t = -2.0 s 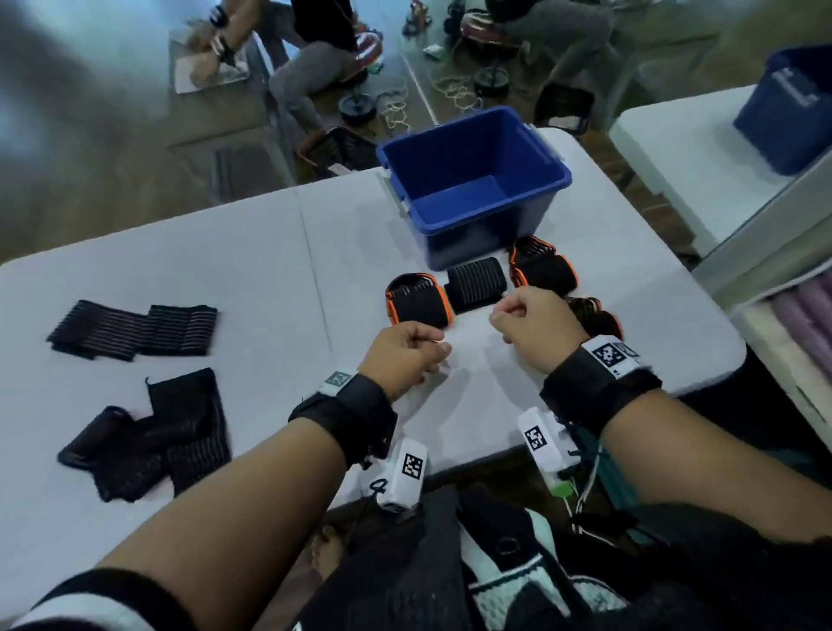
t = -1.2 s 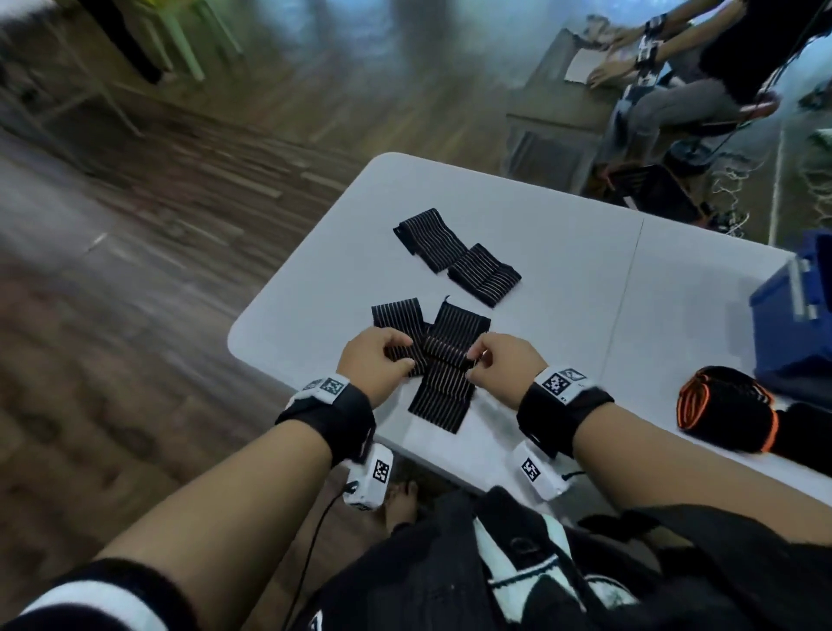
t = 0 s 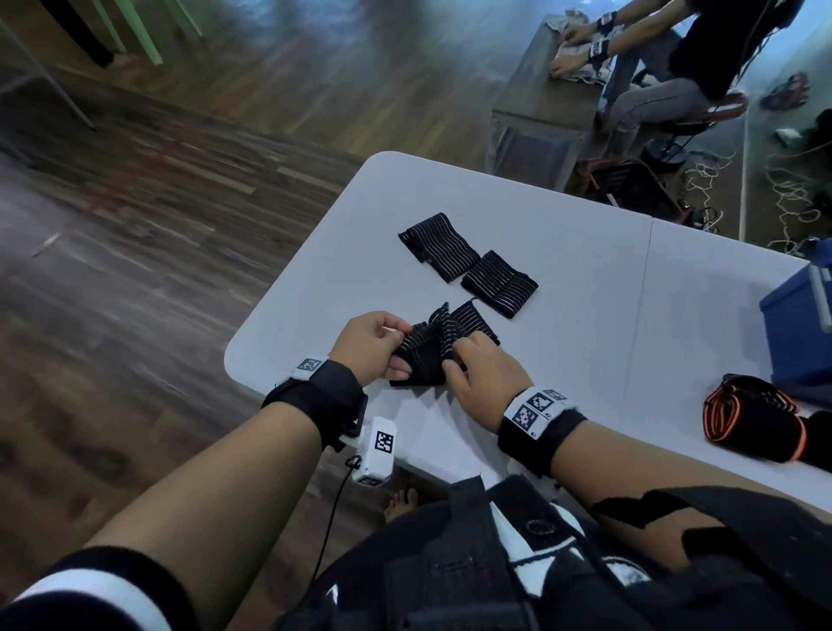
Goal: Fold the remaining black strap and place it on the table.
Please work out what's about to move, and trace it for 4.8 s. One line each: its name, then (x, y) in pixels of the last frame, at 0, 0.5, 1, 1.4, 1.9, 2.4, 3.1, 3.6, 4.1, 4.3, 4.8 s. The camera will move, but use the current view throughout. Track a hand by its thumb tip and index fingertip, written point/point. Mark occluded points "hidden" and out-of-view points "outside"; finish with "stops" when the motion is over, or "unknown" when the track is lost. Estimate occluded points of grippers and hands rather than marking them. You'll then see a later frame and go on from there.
black striped strap: (416, 356) (419, 357) (428, 356) (425, 344) (438, 324) (562, 232) (777, 321) (778, 289) outside outside (727, 229)
black striped strap: (464, 332) (477, 325) (472, 332) (477, 311) (512, 286) (652, 243) (801, 333) outside outside outside (739, 228)
left hand: (396, 332)/(407, 332) (381, 335)/(402, 343) (425, 353)/(417, 348) (408, 305)/(415, 302) (477, 272)/(478, 241) (618, 138)/(630, 85) outside outside outside outside (815, 80)/outside
right hand: (445, 361)/(453, 361) (509, 322)/(528, 334) (492, 323)/(510, 327) (511, 317)/(498, 299) (540, 258)/(551, 243) (738, 148)/(783, 109) outside outside outside outside outside

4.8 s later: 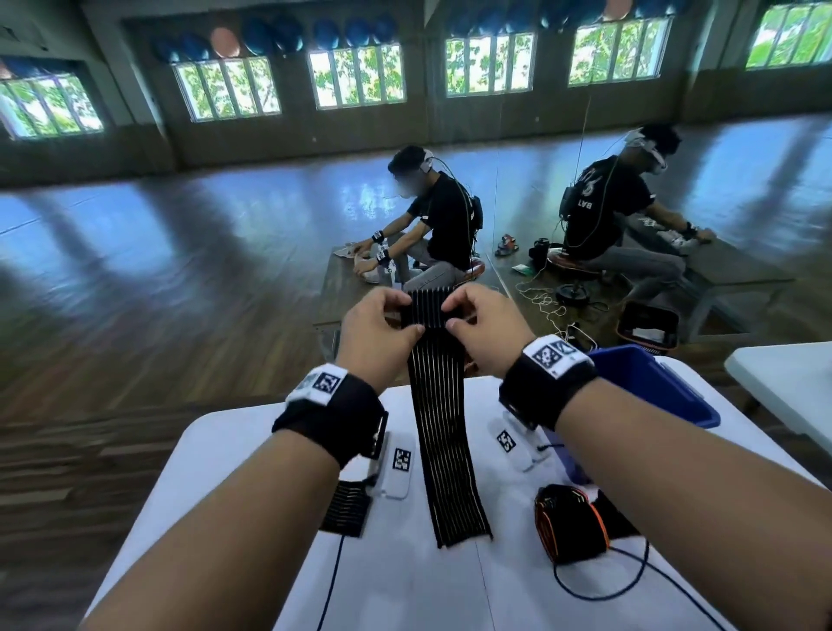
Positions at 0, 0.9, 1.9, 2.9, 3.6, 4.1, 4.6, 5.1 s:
black striped strap: (441, 414) (446, 524) (451, 552) (456, 548) (454, 545) (452, 537) (450, 554) (448, 549)
black striped strap: (443, 414) (449, 524) (454, 552) (458, 548) (456, 545) (455, 537) (453, 554) (451, 549)
left hand: (421, 329)/(411, 305) outside/(435, 630) outside/(442, 627) (444, 625)/(421, 625) outside/(436, 597) (436, 602)/(432, 629) (442, 621)/outside outside/(441, 607)
right hand: (450, 323)/(444, 312) outside outside (491, 626)/(499, 605) outside/(477, 603) (484, 603)/outside (477, 611)/outside (477, 608)/(475, 581)

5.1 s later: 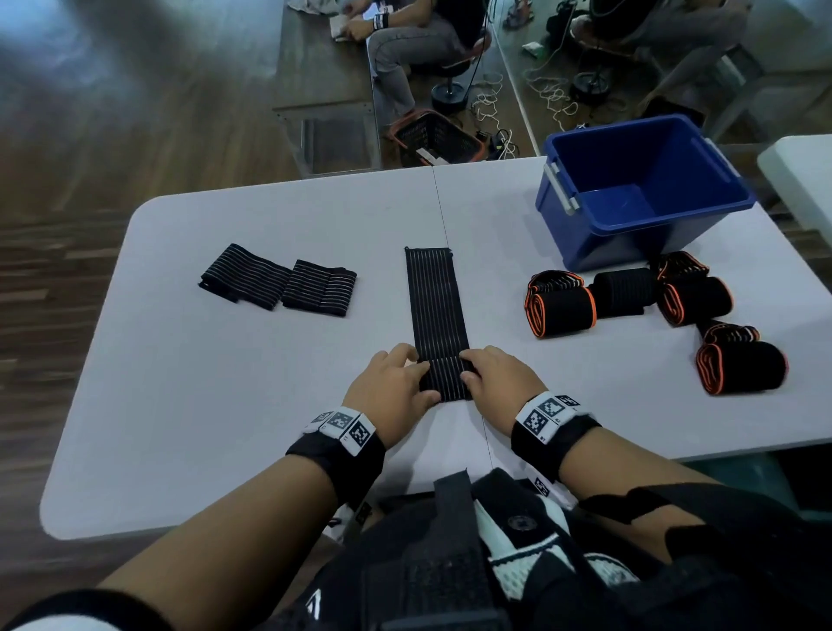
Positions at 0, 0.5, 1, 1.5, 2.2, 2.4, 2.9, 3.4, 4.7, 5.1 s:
black striped strap: (437, 325) (444, 318) (437, 338) (436, 338) (426, 343) (428, 351) (421, 352) (437, 361) (659, 357) (643, 353)
black striped strap: (439, 325) (446, 318) (439, 338) (438, 338) (428, 343) (431, 351) (424, 352) (440, 361) (659, 357) (643, 353)
left hand: (438, 391)/(428, 371) (430, 369)/(416, 340) (432, 366)/(415, 355) (420, 371)/(426, 349) (419, 361)/(409, 390) (416, 361)/(402, 390) (422, 379)/(405, 335) (432, 387)/(433, 344) (638, 372)/(627, 352) (574, 357)/(570, 353)
right hand: (462, 371)/(461, 351) (470, 372)/(464, 361) (472, 368)/(485, 392) (466, 371)/(468, 344) (460, 348)/(469, 361) (450, 346)/(471, 362) (438, 364)/(445, 318) (456, 371)/(455, 316) (692, 390)/(697, 365) (657, 348)/(647, 338)

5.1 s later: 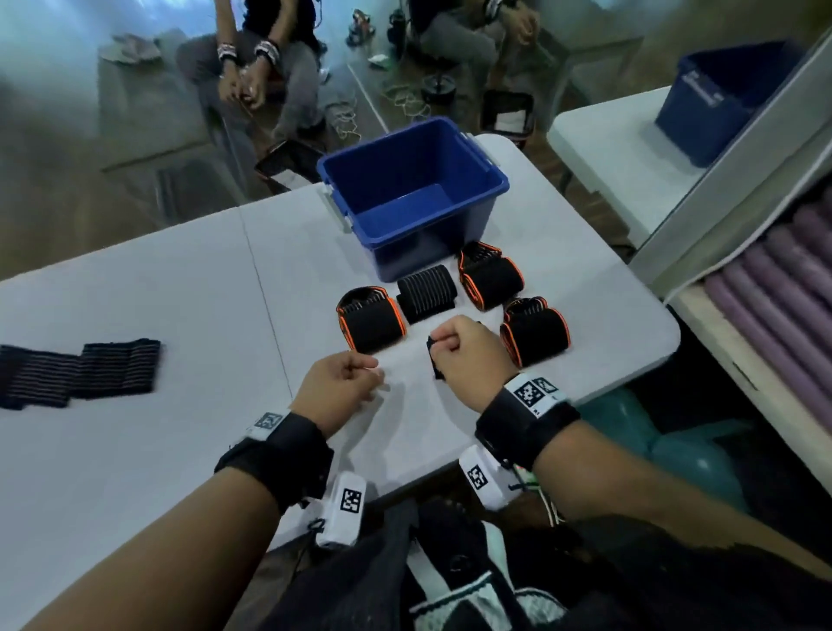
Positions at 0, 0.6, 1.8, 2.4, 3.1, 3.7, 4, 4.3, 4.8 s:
black striped strap: (36, 377) (36, 377) (42, 382) (59, 403) (42, 411) (13, 417) (10, 410) (7, 408) (40, 366)
black striped strap: (118, 368) (118, 368) (118, 388) (163, 415) (171, 419) (137, 430) (112, 409) (111, 411) (16, 367)
left hand: (378, 372)/(376, 368) (88, 418)/(85, 420) (14, 401)/(39, 393) (41, 453)/(66, 420) (48, 446)/(50, 428) (50, 434)/(50, 422) (84, 428)/(57, 399) (40, 403)/(47, 399) outside
right hand: (441, 344)/(432, 336) (193, 391)/(185, 389) (138, 396)/(133, 379) (178, 407)/(160, 383) (157, 416)/(141, 371) (102, 396)/(93, 388) (78, 363)/(80, 375) (92, 367)/(87, 368) outside

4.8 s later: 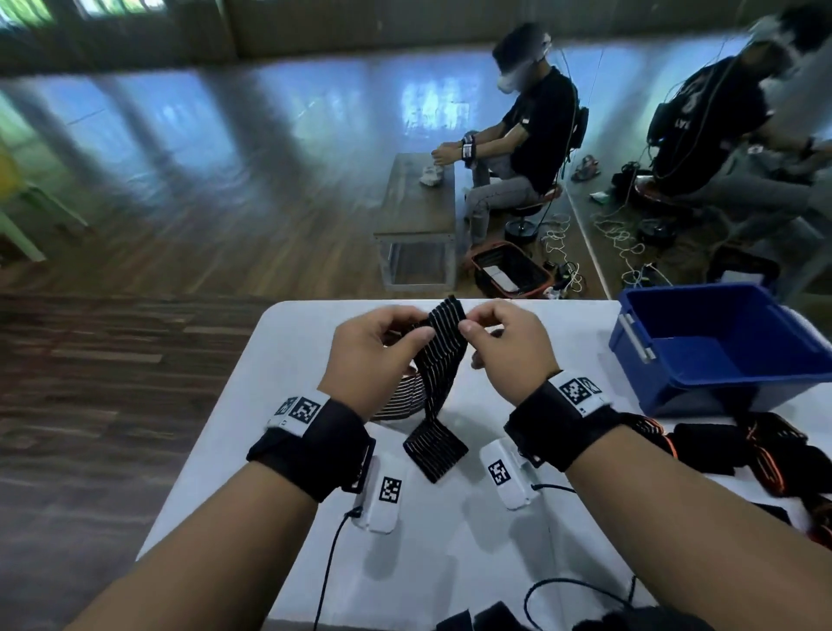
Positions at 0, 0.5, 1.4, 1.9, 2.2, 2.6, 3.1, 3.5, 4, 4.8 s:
black striped strap: (410, 384) (467, 288) (482, 294) (497, 349) (485, 211) (467, 360) (467, 428) (466, 426) (468, 422) (467, 412)
black striped strap: (438, 388) (475, 288) (487, 294) (501, 349) (488, 211) (470, 361) (470, 428) (470, 427) (471, 423) (470, 412)
left hand: (427, 330)/(432, 318) (428, 189)/(432, 160) (479, 255)/(461, 213) (455, 261)/(454, 235) (464, 176)/(469, 144) (443, 417)/(442, 392) (447, 533)/(450, 518) (451, 517)/(445, 491) (455, 538)/(456, 489) (449, 479)/(439, 471)
right hand: (463, 322)/(465, 326) (487, 188)/(498, 166) (506, 252)/(504, 224) (497, 244)/(494, 233) (512, 169)/(518, 149) (490, 422)/(503, 403) (494, 539)/(489, 525) (490, 519)/(498, 492) (477, 537)/(489, 493) (503, 488)/(501, 507)

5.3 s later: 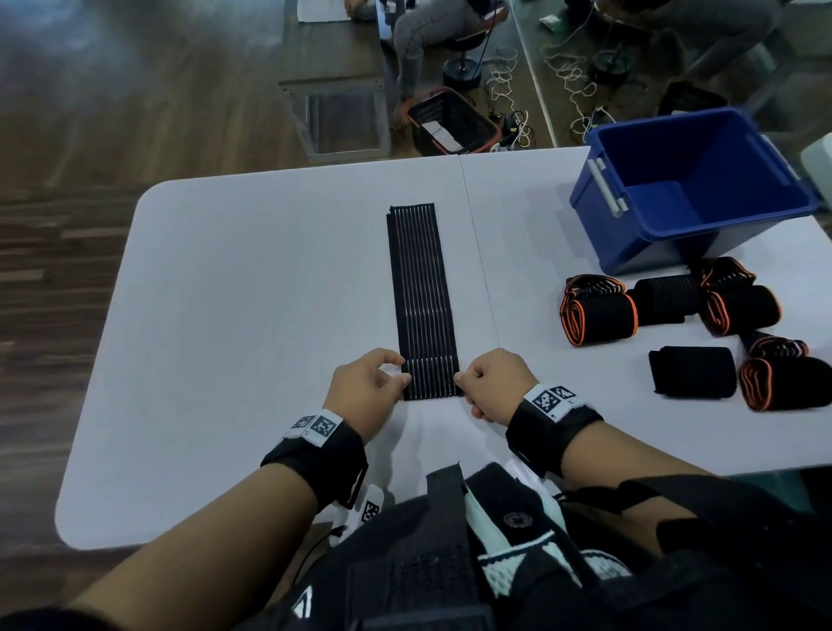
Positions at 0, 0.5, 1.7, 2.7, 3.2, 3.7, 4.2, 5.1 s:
black striped strap: (421, 303) (427, 304) (432, 324) (436, 327) (434, 341) (436, 331) (423, 345) (432, 376)
black striped strap: (425, 303) (431, 304) (436, 324) (440, 327) (438, 341) (440, 331) (426, 345) (434, 377)
left hand: (404, 371)/(405, 365) (409, 386)/(408, 355) (424, 372)/(413, 362) (410, 357)/(399, 349) (428, 379)/(417, 350) (409, 361)/(417, 345) (410, 361)/(391, 374) (424, 401)/(420, 371)
right hand: (461, 370)/(470, 393) (467, 377)/(470, 392) (467, 367)/(465, 355) (461, 352)/(487, 388) (455, 375)/(463, 348) (457, 362)/(460, 360) (440, 348)/(456, 346) (447, 394)/(447, 349)

